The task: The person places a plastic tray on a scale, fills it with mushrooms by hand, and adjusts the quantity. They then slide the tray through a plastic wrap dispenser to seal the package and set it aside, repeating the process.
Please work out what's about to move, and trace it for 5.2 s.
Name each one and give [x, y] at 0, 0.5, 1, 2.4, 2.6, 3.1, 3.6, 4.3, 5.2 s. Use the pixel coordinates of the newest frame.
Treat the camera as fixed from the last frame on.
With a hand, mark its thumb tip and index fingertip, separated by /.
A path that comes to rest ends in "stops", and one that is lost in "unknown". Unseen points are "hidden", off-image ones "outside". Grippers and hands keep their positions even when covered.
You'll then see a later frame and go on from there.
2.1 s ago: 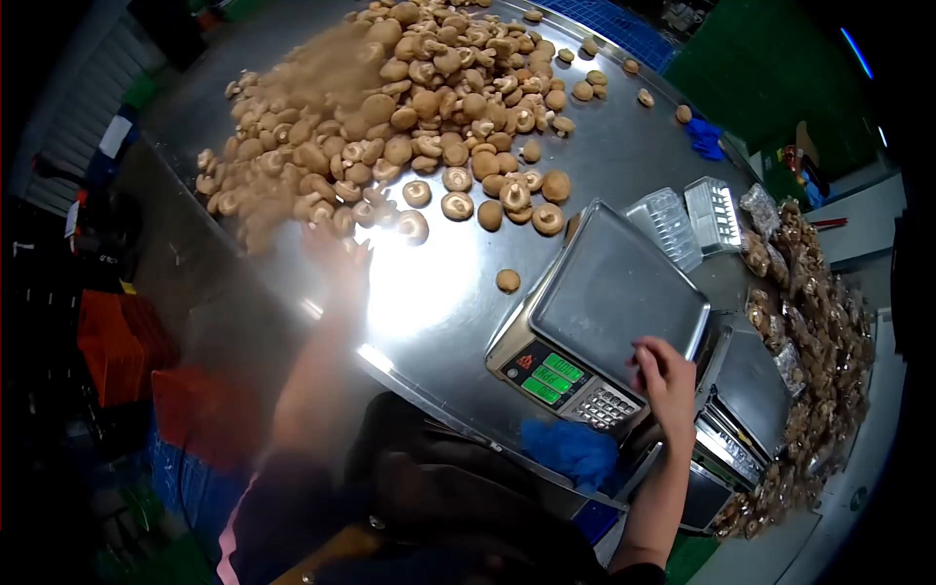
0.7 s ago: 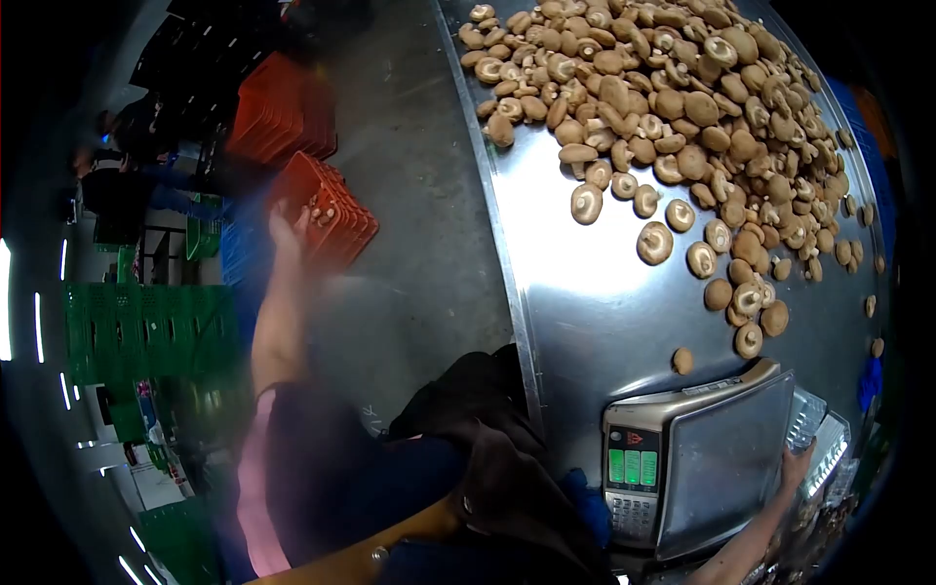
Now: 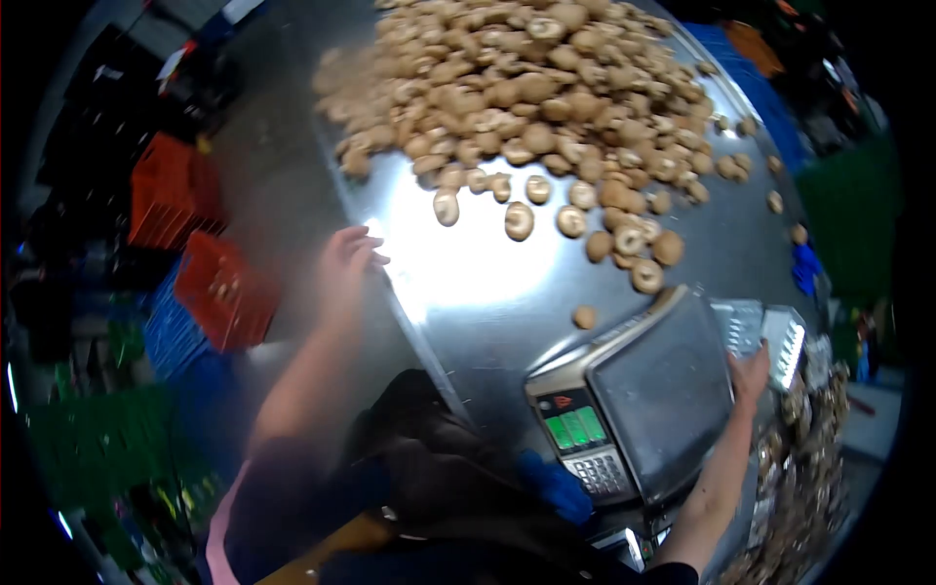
clear plastic tray: [736, 328] [736, 328] [735, 324] [765, 310] [758, 311] [523, 315] [471, 272] [492, 186] [657, 381]
left hand: [367, 243]/[369, 230] [469, 290]/[472, 283] [510, 319]/[515, 313] [462, 297]/[463, 286] [489, 300]/[491, 288] [484, 265]/[489, 264] [427, 259]/[430, 251] [452, 165]/[453, 152] [626, 352]/[647, 324]
right hand: [731, 355]/[764, 339] [732, 360]/[767, 340] [727, 359]/[761, 333] [760, 328]/[783, 324] [766, 340]/[773, 333] [575, 309]/[575, 292] [513, 272]/[513, 255] [534, 197]/[539, 183] [670, 425]/[687, 414]

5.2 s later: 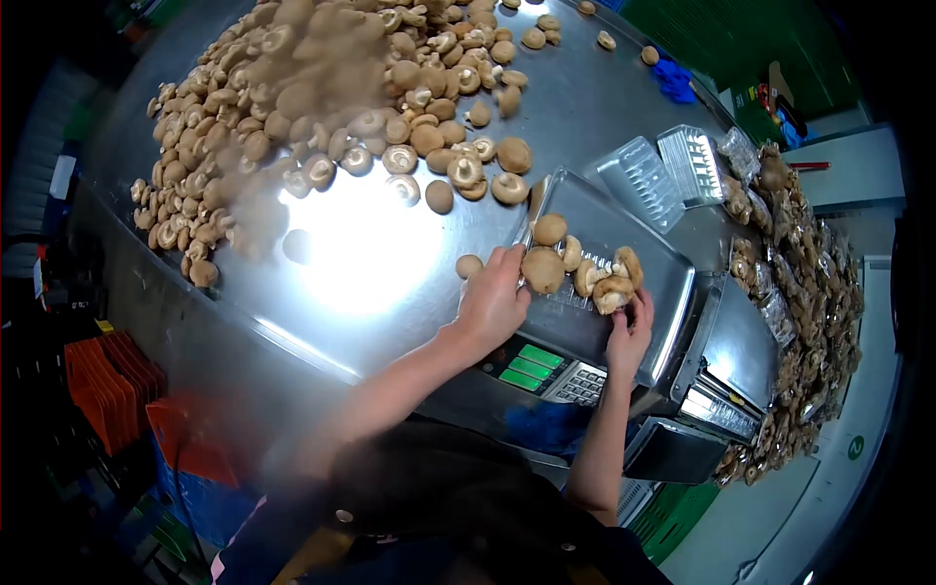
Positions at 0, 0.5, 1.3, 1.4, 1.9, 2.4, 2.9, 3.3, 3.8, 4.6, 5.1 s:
large brown mushroom: [513, 155] [513, 155] [649, 241] [681, 285] [670, 349] [446, 423] [427, 325] hidden hidden hidden hidden
brown mushroom: [465, 171] [468, 171] [471, 276] [542, 282] [571, 291] stops
brown mushroom: hidden hidden hidden hidden hidden [276, 224] [442, 230] [593, 272] stops
left hand: [519, 281]/[521, 244] [467, 184]/[473, 147] [473, 254]/[506, 242] [574, 303]/[587, 267] [571, 311]/[588, 275] [316, 255]/[296, 230] [458, 256]/[453, 210] [601, 300]/[621, 262] [591, 270]/[586, 229] [550, 256]/[543, 217] [508, 275]/[508, 241]
right hand: [619, 311]/[629, 291] [597, 200]/[598, 167] [667, 246]/[663, 217] [699, 296]/[683, 267] [698, 363]/[671, 323] [441, 452]/[443, 396] [413, 347]/[408, 317] [471, 401]/[468, 378] [645, 294]/[663, 273] [663, 334]/[674, 312] [655, 360]/[669, 336]

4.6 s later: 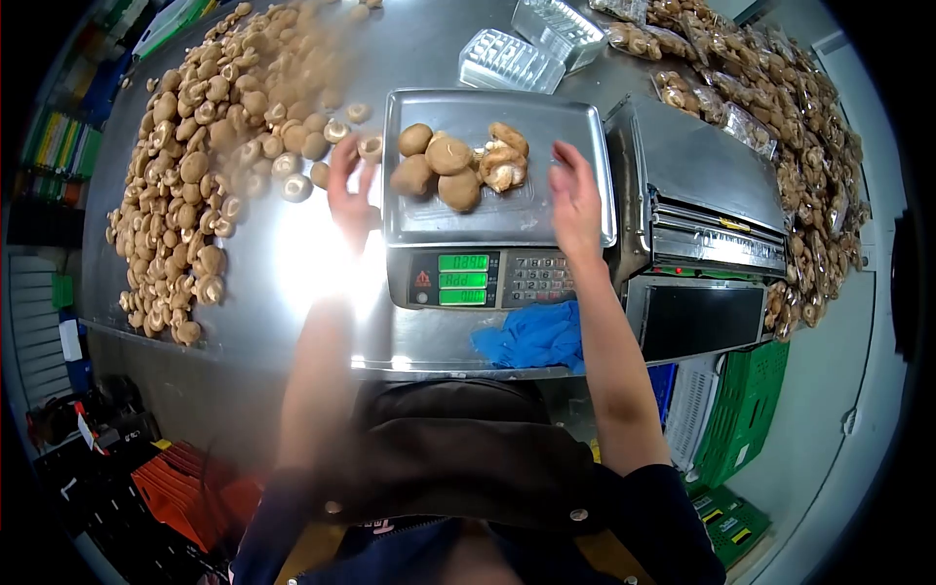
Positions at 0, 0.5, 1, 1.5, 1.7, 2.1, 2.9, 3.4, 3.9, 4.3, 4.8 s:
clear plastic tray: [461, 168] [461, 168] [461, 168] [461, 168] [461, 168] [461, 168] [478, 178] [528, 180] [734, 177] [750, 187] [750, 187]
brown mushroom: [459, 189] [459, 189] [459, 189] [459, 189] [459, 189] [459, 189] [473, 197] [628, 188] [735, 194] [751, 202] [751, 202]
brown mushroom: [449, 155] [449, 155] [449, 155] [449, 155] [449, 155] [456, 157] [469, 160] [637, 155] [744, 169] [756, 178] [756, 178]
left hand: [368, 158]/[359, 134] [360, 197]/[352, 171] [336, 203]/[328, 174] [359, 206]/[349, 190] [448, 124]/[437, 93] [486, 93]/[469, 117] [416, 212]/[415, 202] [460, 212]/[457, 207] [715, 191]/[709, 186] [715, 212]/[715, 198] [694, 265]/[700, 264]
right hand: [551, 170]/[562, 146] [577, 208]/[583, 177] [555, 199]/[559, 167] [548, 239]/[540, 222] [528, 238]/[523, 218] [562, 222]/[556, 205] [543, 205]/[544, 177] [606, 204]/[607, 175] [757, 208]/[758, 185] [780, 235]/[781, 214] [792, 279]/[789, 272]

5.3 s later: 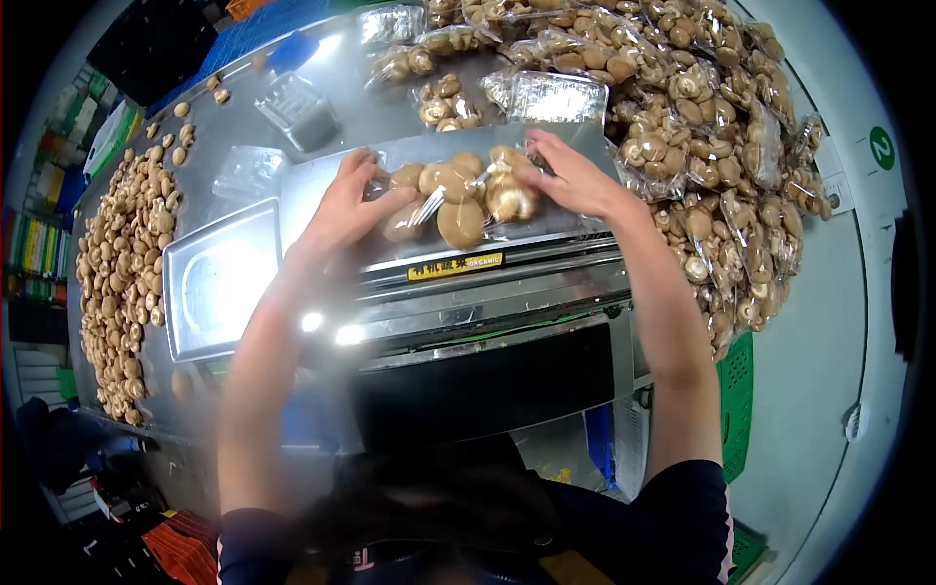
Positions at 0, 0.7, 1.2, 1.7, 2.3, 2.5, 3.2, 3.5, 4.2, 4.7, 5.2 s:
clear plastic tray: [458, 196] [465, 384] [407, 437] [377, 478] [319, 584] outside outside outside hidden hidden hidden
brown mushroom: [461, 222] [466, 410] [413, 458] [381, 493] hidden hidden hidden hidden hidden hidden hidden
brown mushroom: [445, 181] [461, 390] [402, 431] [372, 463] hidden hidden hidden hidden hidden hidden hidden
sheet of clear plastic wrap: [453, 205] [470, 355] [424, 427] [386, 475] [328, 571] [317, 580] outside outside hidden hidden hidden
left hand: [397, 186]/[379, 164] [382, 362]/[379, 371] [308, 390]/[313, 407] [328, 477]/[326, 478] [305, 568]/[363, 546] [343, 554]/[392, 544] [307, 442]/[327, 444] [295, 452]/[316, 450] [196, 410]/[178, 388] [135, 346]/[124, 335] [145, 359]/[134, 350]
right hand: [515, 174]/[529, 143] [518, 376]/[539, 350] [523, 392]/[532, 414] [416, 468]/[419, 470] [309, 536]/[293, 522] [374, 493]/[355, 468] [648, 79]/[602, 65] [374, 185]/[369, 203] [178, 306]/[192, 307] [231, 208]/[237, 166] [243, 209]/[246, 158]

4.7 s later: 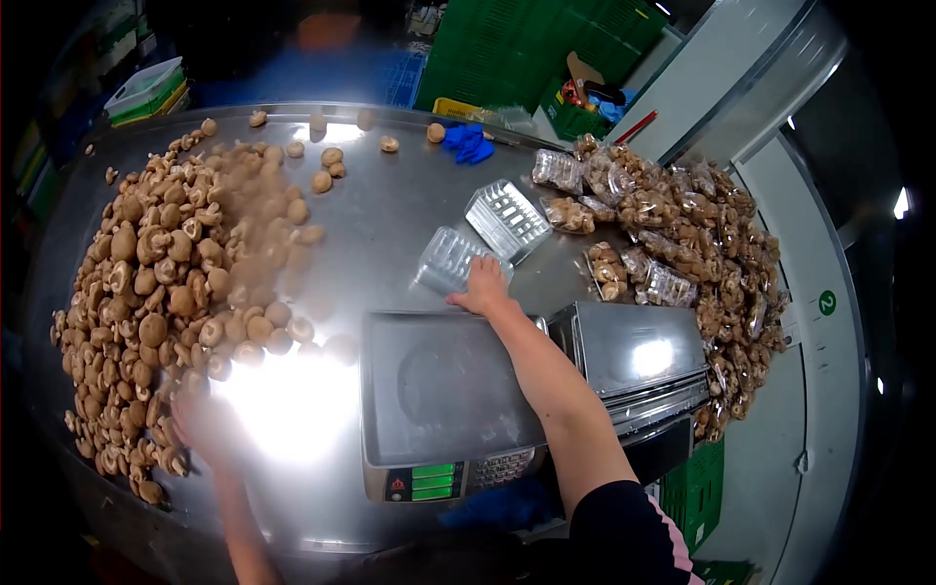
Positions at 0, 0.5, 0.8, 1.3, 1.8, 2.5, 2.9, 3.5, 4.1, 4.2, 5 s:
clear plastic tray: [461, 265] [448, 269] [445, 271] [452, 264] [238, 448] [260, 353] [244, 332] [285, 370] [448, 393] [443, 387] [443, 387]
left hand: [211, 413]/[197, 393] [221, 433]/[201, 415] [243, 441]/[229, 428] [263, 473]/[255, 458] [192, 455]/[198, 453] [224, 378]/[224, 367] [213, 353]/[206, 338] [246, 422]/[238, 394] [397, 426]/[386, 402] [377, 418]/[366, 396] [469, 410]/[457, 366]
right hand: [453, 297]/[476, 259] [469, 304]/[484, 254] [467, 306]/[474, 260] [464, 300]/[468, 242] [280, 424]/[260, 426] [289, 340]/[286, 343] [267, 312]/[263, 307] [341, 365]/[328, 342] [511, 410]/[508, 385] [518, 416]/[523, 386] [463, 427]/[469, 361]

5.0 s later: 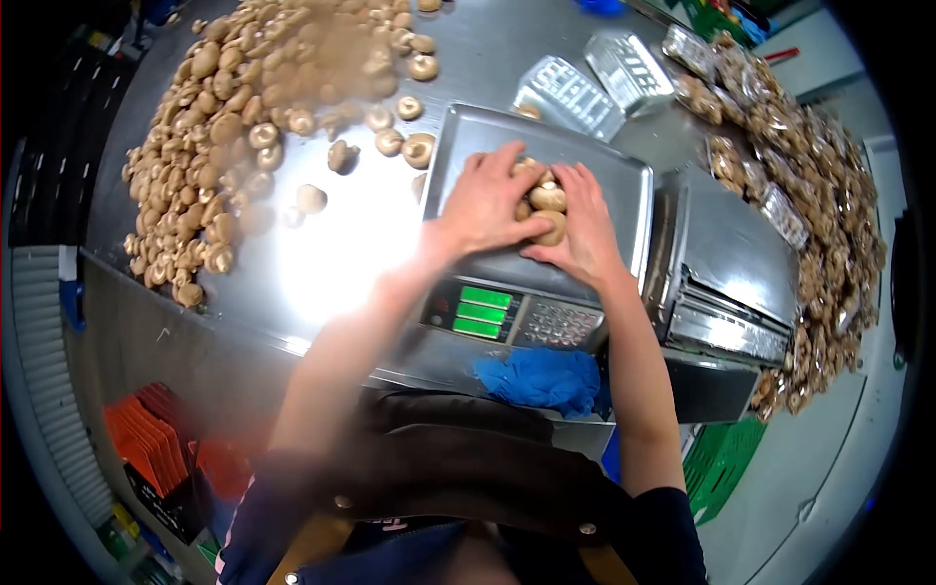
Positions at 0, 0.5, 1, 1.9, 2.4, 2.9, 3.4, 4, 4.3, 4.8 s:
clear plastic tray: [519, 209] [519, 209] [519, 209] [528, 204] [552, 228] stops
brown mushroom: hidden hidden [539, 191] [528, 186] [552, 217] stops
small brown mushroom: hidden hidden hidden hidden hidden hidden [548, 319] [610, 245] [597, 179] [599, 202]
round brown mushroom: hidden hidden hidden [513, 172] [540, 188] [540, 188] [540, 188] [519, 174] [532, 197] hidden
left hand: [544, 223]/[542, 168] [322, 202]/[304, 181] [533, 219]/[547, 158] [463, 229]/[460, 191] [401, 222]/[395, 193] [328, 226]/[314, 212] [498, 294]/[503, 260] [515, 196]/[515, 147] [527, 222]/[520, 172] [549, 262]/[551, 189]
right hand: [533, 249]/[558, 167] [603, 247]/[626, 218] [599, 247]/[609, 225] [588, 233]/[592, 193] [625, 261]/[635, 228] [587, 366]/[584, 351] [542, 344]/[567, 295] [608, 257]/[625, 230] [594, 196]/[605, 162] [604, 233]/[609, 201]

